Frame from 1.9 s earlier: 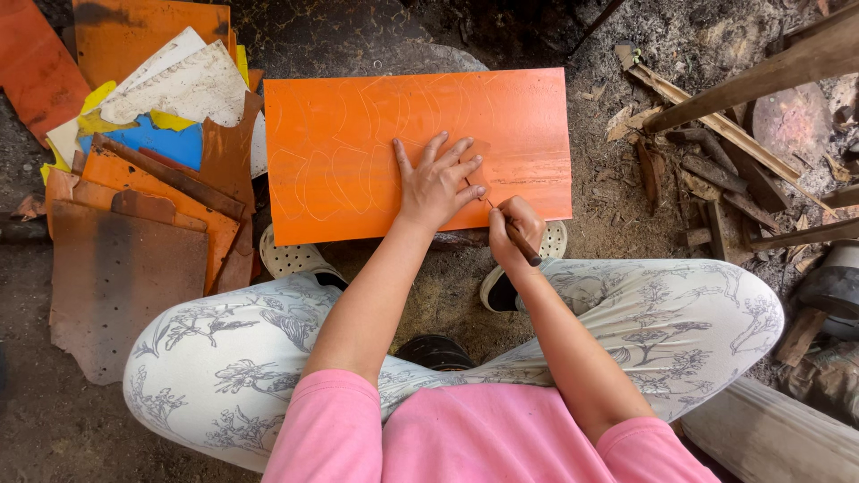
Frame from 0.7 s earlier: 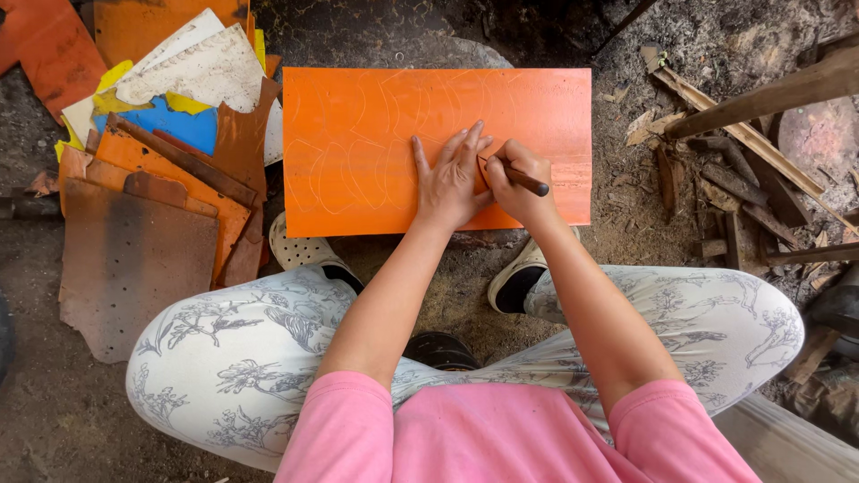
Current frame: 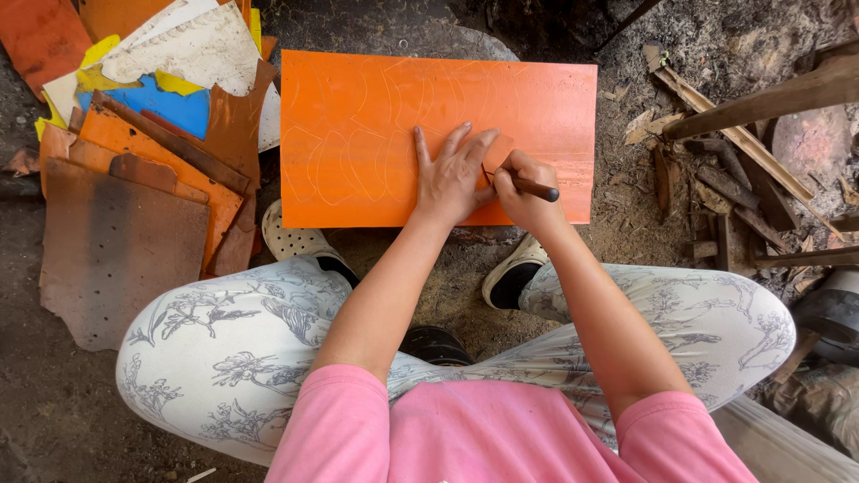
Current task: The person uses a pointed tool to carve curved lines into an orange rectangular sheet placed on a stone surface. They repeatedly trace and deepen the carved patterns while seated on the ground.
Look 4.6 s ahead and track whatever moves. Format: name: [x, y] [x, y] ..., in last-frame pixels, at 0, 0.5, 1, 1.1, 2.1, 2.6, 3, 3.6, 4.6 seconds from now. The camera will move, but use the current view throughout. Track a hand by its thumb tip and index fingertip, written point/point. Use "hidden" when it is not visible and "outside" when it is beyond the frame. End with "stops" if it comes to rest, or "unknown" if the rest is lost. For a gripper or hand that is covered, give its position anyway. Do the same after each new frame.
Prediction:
wooden-handled awl: [525, 184] [530, 179] [535, 199] [539, 206] [555, 119] [529, 110] [514, 109] [518, 103] [549, 113]
left hand: [495, 188]/[492, 130] [481, 169]/[490, 150] [483, 160]/[487, 155] [483, 160]/[487, 154] [503, 196]/[497, 176] [507, 200]/[506, 175] [517, 200]/[507, 159] [514, 194]/[506, 166] [503, 194]/[497, 167]
right hand: [500, 169]/[505, 177] [503, 167]/[503, 175] [509, 185]/[509, 193] [514, 193]/[513, 201] [521, 113]/[525, 113] [489, 117]/[502, 138] [480, 123]/[497, 140] [480, 118]/[500, 130] [508, 103]/[513, 121]

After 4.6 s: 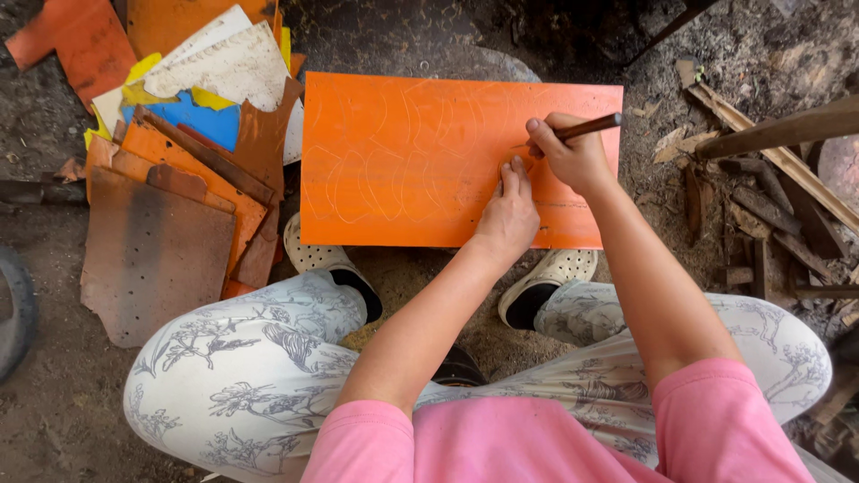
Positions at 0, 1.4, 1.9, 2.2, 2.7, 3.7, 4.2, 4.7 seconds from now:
orange rectangular sheet: [459, 162] [452, 158] [428, 156] stops
wooden-handled awl: [572, 131] [550, 202] [551, 209] [541, 209] [546, 206] [525, 221] [520, 225] [555, 212]
small curved template piece: [518, 166] [546, 172] [540, 179] [541, 175] [541, 177] [515, 185] stops
left hand: [522, 210]/[517, 183] [311, 146]/[285, 139] [286, 139]/[272, 132] [308, 132]/[283, 103] [400, 139]/[396, 119] [436, 156]/[436, 136] [448, 162]/[450, 142] [471, 173]/[472, 150]
right hand: [530, 121]/[534, 139] [533, 192]/[563, 188] [543, 192]/[560, 193] [524, 197]/[550, 194] [546, 189]/[550, 178] [511, 213]/[528, 198] [505, 217]/[521, 194] [540, 187]/[553, 182]

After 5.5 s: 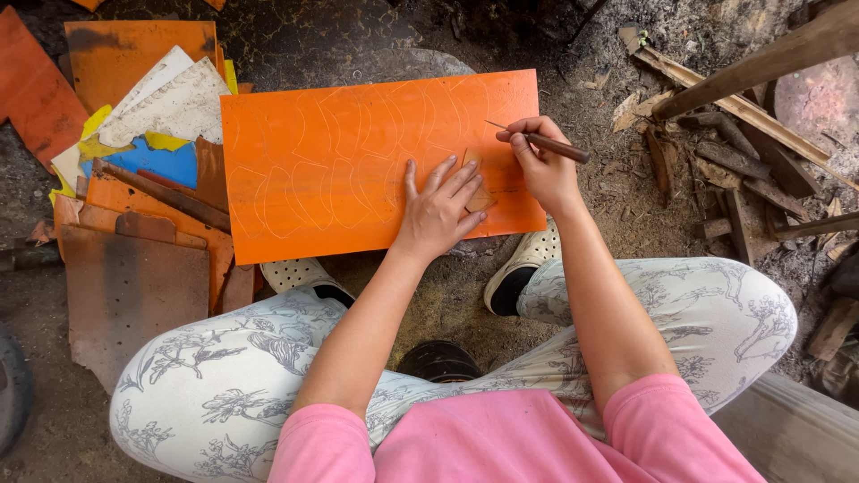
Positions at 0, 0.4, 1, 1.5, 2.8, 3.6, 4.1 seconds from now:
wooden-handled awl: [541, 141] [534, 124] [519, 119] [519, 129] [532, 178] [538, 176] [545, 193]
right hand: [515, 136]/[513, 132] [504, 128]/[503, 129] [491, 129]/[495, 132] [491, 138]/[494, 140] [507, 159]/[511, 164] [511, 178]/[512, 183] [517, 189]/[520, 194]

